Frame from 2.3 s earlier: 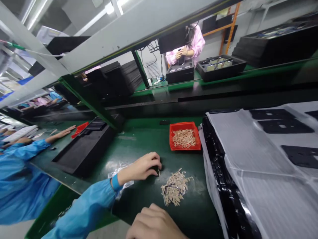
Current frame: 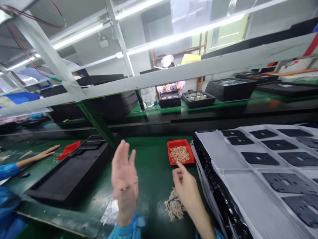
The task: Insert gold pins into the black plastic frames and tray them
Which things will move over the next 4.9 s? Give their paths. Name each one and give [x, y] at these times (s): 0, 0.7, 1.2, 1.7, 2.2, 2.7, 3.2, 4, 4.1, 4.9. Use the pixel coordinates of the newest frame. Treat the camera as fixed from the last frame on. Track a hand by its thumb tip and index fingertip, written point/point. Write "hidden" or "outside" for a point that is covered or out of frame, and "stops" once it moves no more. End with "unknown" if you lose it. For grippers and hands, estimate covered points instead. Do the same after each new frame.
gold and black pin strip: [128, 187] hidden hidden hidden [183, 187] [182, 184] [185, 182] [191, 182] [192, 182] hidden
black plastic frame: [303, 210] [303, 210] [307, 195] [173, 188] [171, 201] [171, 202] [172, 202] [175, 201] [175, 202] [165, 205]
left hand: [109, 195]/[120, 147] [163, 174]/[179, 155] outside/[308, 202] [178, 192]/[175, 186] [172, 200]/[176, 194] [172, 201]/[177, 191] [174, 199]/[180, 192] [172, 191]/[176, 198] [169, 190]/[172, 196] [169, 190]/[167, 201]
right hand: [169, 166]/[169, 163] [170, 219]/[163, 200] unknown

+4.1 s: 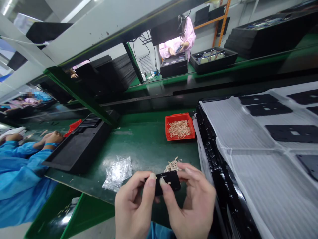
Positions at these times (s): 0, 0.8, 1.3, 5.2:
black plastic frame: [164, 183] [149, 187] [138, 190] [165, 215]
left hand: [154, 175]/[158, 180] [152, 176]/[151, 186] [139, 173]/[138, 190] unknown
right hand: [170, 184]/[182, 173] [163, 190]/[162, 203] [150, 197]/[155, 209] [181, 197]/[170, 214]

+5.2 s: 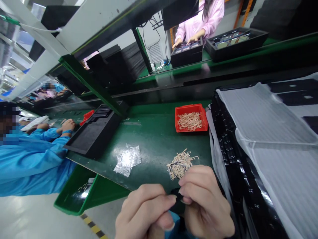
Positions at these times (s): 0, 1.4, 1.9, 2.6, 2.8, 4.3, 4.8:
black plastic frame: [176, 199] [164, 196] [178, 185] [173, 197] [173, 195] hidden hidden
right hand: [191, 185]/[180, 199] [186, 209]/[181, 204] [193, 181]/[186, 189] [192, 211]/[190, 199] [196, 207]/[190, 202] unknown

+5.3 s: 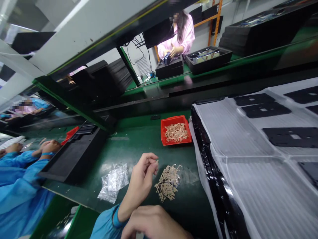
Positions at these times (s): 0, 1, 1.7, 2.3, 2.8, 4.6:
gold and black pin strip: [156, 163] [150, 194] [122, 196] [119, 163] [140, 197] outside
black plastic frame: [311, 173] [311, 173] [311, 173] [311, 173] [311, 173] [139, 182]
left hand: [153, 162]/[157, 160] [147, 192]/[155, 184] [97, 182]/[105, 190] [109, 156]/[139, 147] [100, 236]/[156, 159] [132, 189]/[132, 183]
right hand: outside [152, 195]/[145, 206] [136, 209]/[128, 216] [148, 183]/[146, 176] [139, 206]/[145, 193] outside

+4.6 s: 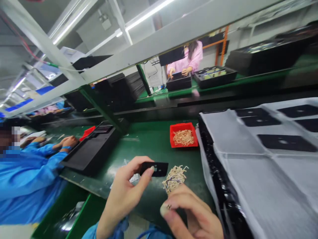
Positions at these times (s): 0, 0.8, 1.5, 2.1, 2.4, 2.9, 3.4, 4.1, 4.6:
gold and black pin strip: [168, 208] [149, 188] hidden hidden hidden hidden hidden [159, 179] [158, 179]
black plastic frame: [154, 169] [142, 193] [142, 197] [146, 191] [148, 187] [150, 181] [154, 178] stops
left hand: [151, 169]/[152, 164] [146, 191]/[150, 195] [145, 196]/[149, 204] [151, 185]/[152, 192] [145, 180]/[150, 185] [143, 177]/[148, 178] [149, 177]/[153, 174] [146, 177]/[155, 174] [147, 181]/[152, 176]
right hand: [162, 214]/[162, 214] [153, 192]/[151, 201] [152, 199]/[153, 207] [155, 192]/[152, 200] [158, 184]/[156, 185] [160, 180]/[159, 170] [164, 177]/[162, 170] [165, 177]/[168, 169] [164, 176]/[167, 168]

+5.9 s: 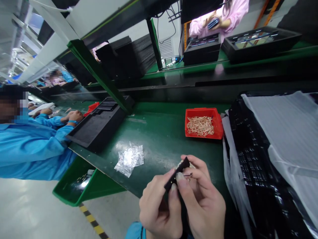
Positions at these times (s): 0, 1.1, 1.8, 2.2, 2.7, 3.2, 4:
gold and black pin strip: [186, 176] [187, 177] [180, 182] [172, 182] [169, 184] hidden hidden
black plastic frame: [177, 174] [179, 179] [181, 180] [172, 183] [167, 184] [161, 183] [159, 204]
left hand: [170, 187]/[173, 174] [172, 188]/[176, 176] [163, 176]/[175, 180] [152, 169]/[167, 185] [153, 172]/[163, 187] [168, 173]/[159, 188] [143, 189]/[155, 210]
right hand: [177, 176]/[177, 178] [180, 179]/[180, 183] [187, 181]/[194, 179] [187, 180]/[184, 186] [182, 185]/[180, 190] [176, 189]/[173, 198] [177, 192]/[167, 193]

